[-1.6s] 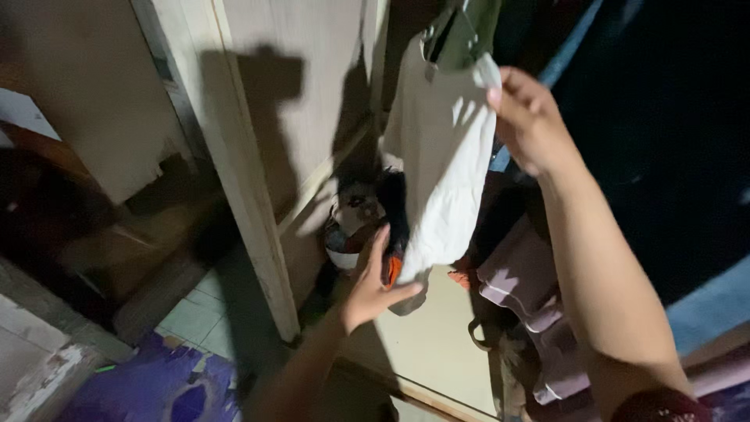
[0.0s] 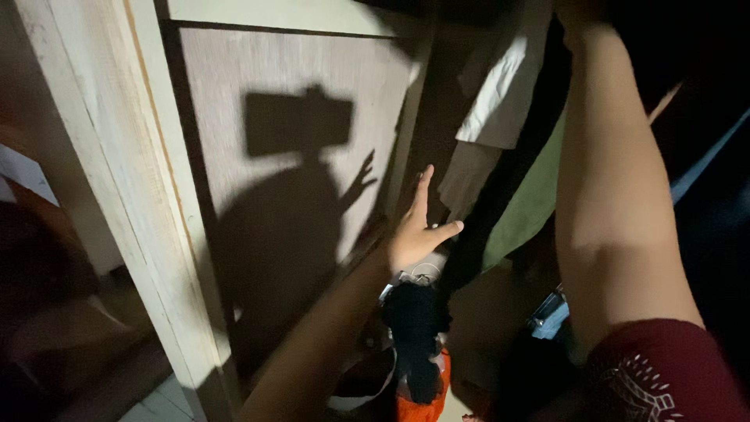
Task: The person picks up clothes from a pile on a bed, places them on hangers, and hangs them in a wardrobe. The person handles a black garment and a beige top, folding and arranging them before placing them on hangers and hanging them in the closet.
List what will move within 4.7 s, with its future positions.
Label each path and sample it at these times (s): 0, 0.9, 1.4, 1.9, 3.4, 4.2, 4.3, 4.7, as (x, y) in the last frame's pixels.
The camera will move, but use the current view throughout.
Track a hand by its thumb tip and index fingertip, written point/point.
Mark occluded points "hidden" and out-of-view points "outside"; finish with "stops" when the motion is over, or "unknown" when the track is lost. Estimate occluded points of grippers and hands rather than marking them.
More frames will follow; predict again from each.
left hand: (462, 225)/(426, 162) (461, 327)/(431, 261) outside outside unknown

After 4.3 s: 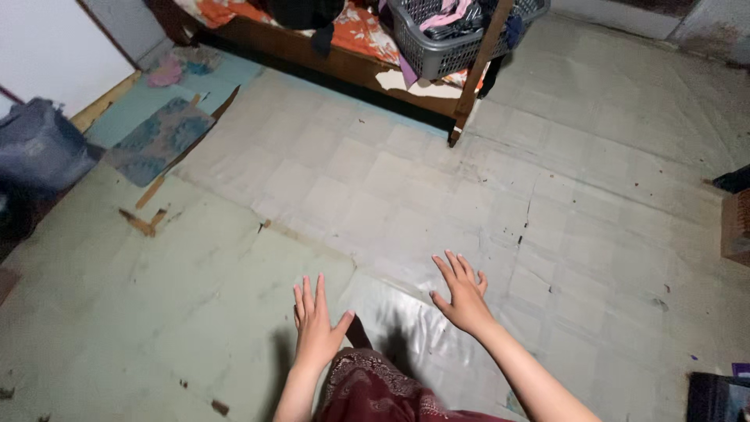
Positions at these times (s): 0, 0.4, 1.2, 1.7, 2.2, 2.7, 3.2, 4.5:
gray plastic hanger: hidden hidden hidden hidden hidden (475, 46) (469, 42) (454, 34)
left hand: (352, 312)/(319, 274) (331, 240)/(306, 206) (346, 99)/(333, 68) (355, 64)/(346, 39) (367, 46)/(365, 24) (398, 31)/(396, 9) (400, 40)/(403, 18) (386, 57)/(393, 37)
right hand: (432, 295)/(435, 256) (403, 228)/(407, 195) (400, 100)/(409, 76) (420, 74)/(433, 55) (444, 63)/(461, 60) (462, 55)/(463, 56) (466, 53)/(465, 54) (459, 41)/(461, 44)

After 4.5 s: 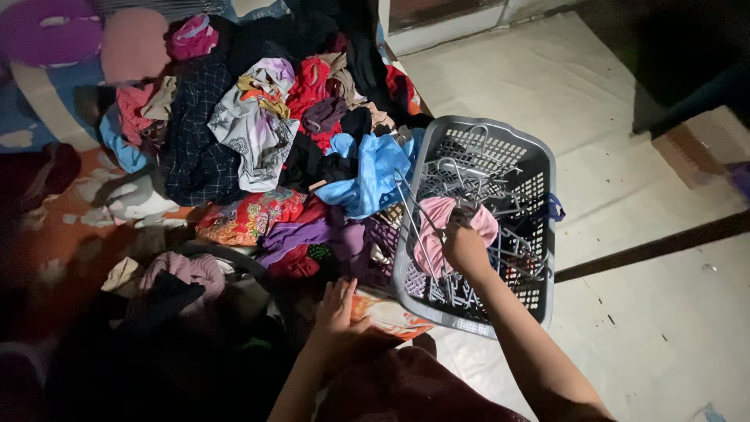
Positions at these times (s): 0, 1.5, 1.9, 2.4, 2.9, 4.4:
gray plastic hanger: (428, 223) (359, 411) (323, 402) (328, 377) (325, 391) (302, 385)
sheer black garment: (164, 363) (164, 363) (164, 363) (164, 363) (168, 370) (243, 349)
left hand: (371, 317)/(352, 277) (292, 402)/(283, 397) (242, 390)/(228, 369) (212, 379)/(206, 330) (171, 318)/(170, 312) (249, 385)/(252, 362)
right hand: (450, 237)/(449, 235) outside outside (328, 410)/outside outside outside

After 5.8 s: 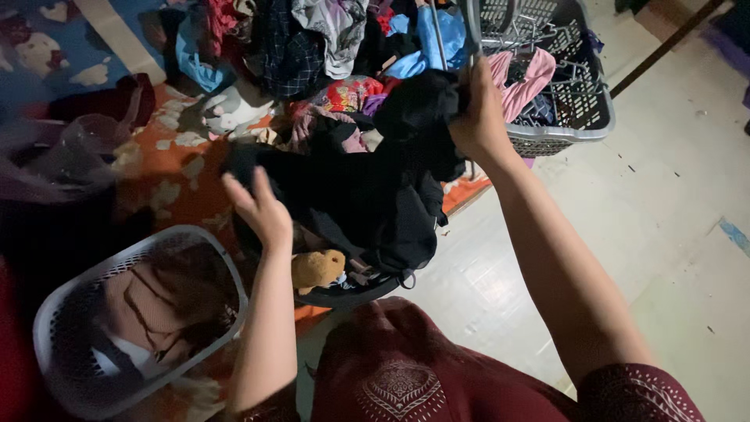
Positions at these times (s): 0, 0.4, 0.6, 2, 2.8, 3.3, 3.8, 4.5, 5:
gray plastic hanger: (466, 41) (376, 17) (379, 21) (325, 35) (344, 108) (295, 151) stops
sheer black garment: (369, 182) (360, 148) (356, 155) (255, 141) (58, 259) (242, 227) (379, 208) (520, 320) outside
left hand: (260, 172)/(231, 168) (348, 194)/(348, 178) (310, 190)/(305, 179) (328, 188)/(263, 147) (174, 243)/(139, 217) (228, 211)/(200, 182) (323, 196)/(324, 160) (464, 229)/(479, 209) (598, 324)/(597, 316)
right hand: (450, 93)/(460, 62) (398, 107)/(395, 70) (411, 114)/(406, 64) (344, 166)/(326, 111) (369, 99)/(368, 115) (332, 174)/(317, 135) (447, 142)/(436, 129) (595, 309)/(591, 274) (613, 390)/(644, 377)

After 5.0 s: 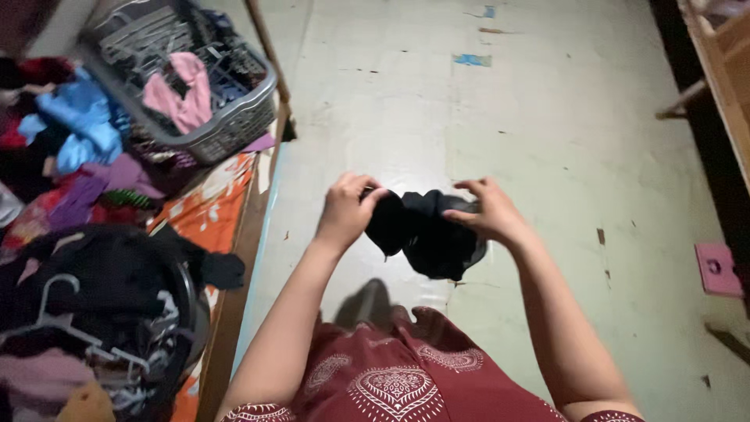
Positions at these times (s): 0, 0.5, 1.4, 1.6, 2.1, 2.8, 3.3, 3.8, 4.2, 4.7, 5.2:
sheer black garment: (428, 232) (472, 253) (401, 210) (390, 213) (402, 225) (428, 231) (435, 232) (428, 225) (430, 227) (417, 249) (414, 258)
left hand: (382, 192)/(378, 188) (452, 212)/(462, 201) (271, 110)/(275, 106) (234, 119)/(241, 118) (338, 171)/(335, 167) (380, 182)/(386, 175) (354, 183)/(363, 179) (329, 200)/(340, 185) (342, 193)/(347, 194) (405, 227)/(410, 225) (422, 230)/(425, 232)
right hand: (444, 214)/(451, 188) (500, 216)/(493, 206) (555, 254)/(553, 244) (570, 265)/(569, 251) (506, 247)/(504, 235) (482, 212)/(476, 214) (509, 202)/(501, 201) (552, 169)/(544, 173) (552, 180)/(552, 174) (461, 224)/(463, 210) (453, 224)/(448, 216)

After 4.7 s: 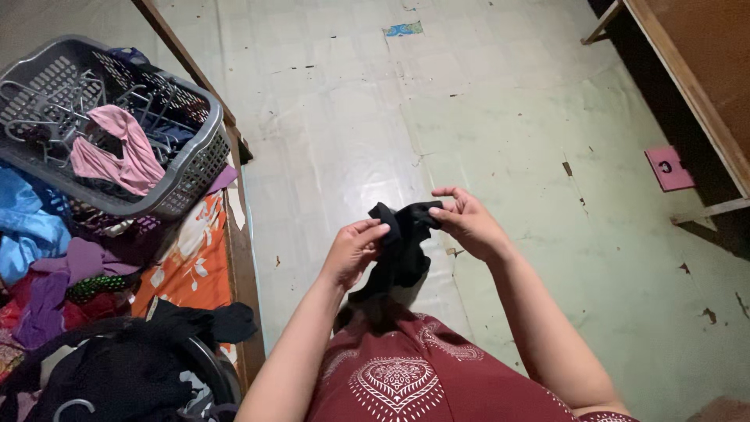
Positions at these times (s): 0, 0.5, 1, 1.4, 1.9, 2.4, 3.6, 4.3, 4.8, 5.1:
sheer black garment: (398, 246) (398, 258) (399, 257) (395, 269) (395, 266) (417, 235) (403, 244) (395, 216) (396, 262) (396, 263)
left hand: (382, 228)/(386, 224) (399, 228)/(402, 229) (403, 227)/(401, 227) (415, 239)/(417, 228) (402, 238)/(408, 226) (371, 245)/(372, 240) (356, 250)/(357, 245) (360, 206)/(355, 197) (398, 222)/(400, 219) (402, 224)/(405, 221)
right hand: (435, 212)/(434, 196) (428, 217)/(421, 208) (421, 228)/(424, 208) (424, 234)/(426, 218) (433, 226)/(429, 221) (498, 186)/(495, 167) (463, 252)/(462, 249) (457, 189)/(457, 181) (415, 234)/(407, 224) (419, 231)/(410, 222)

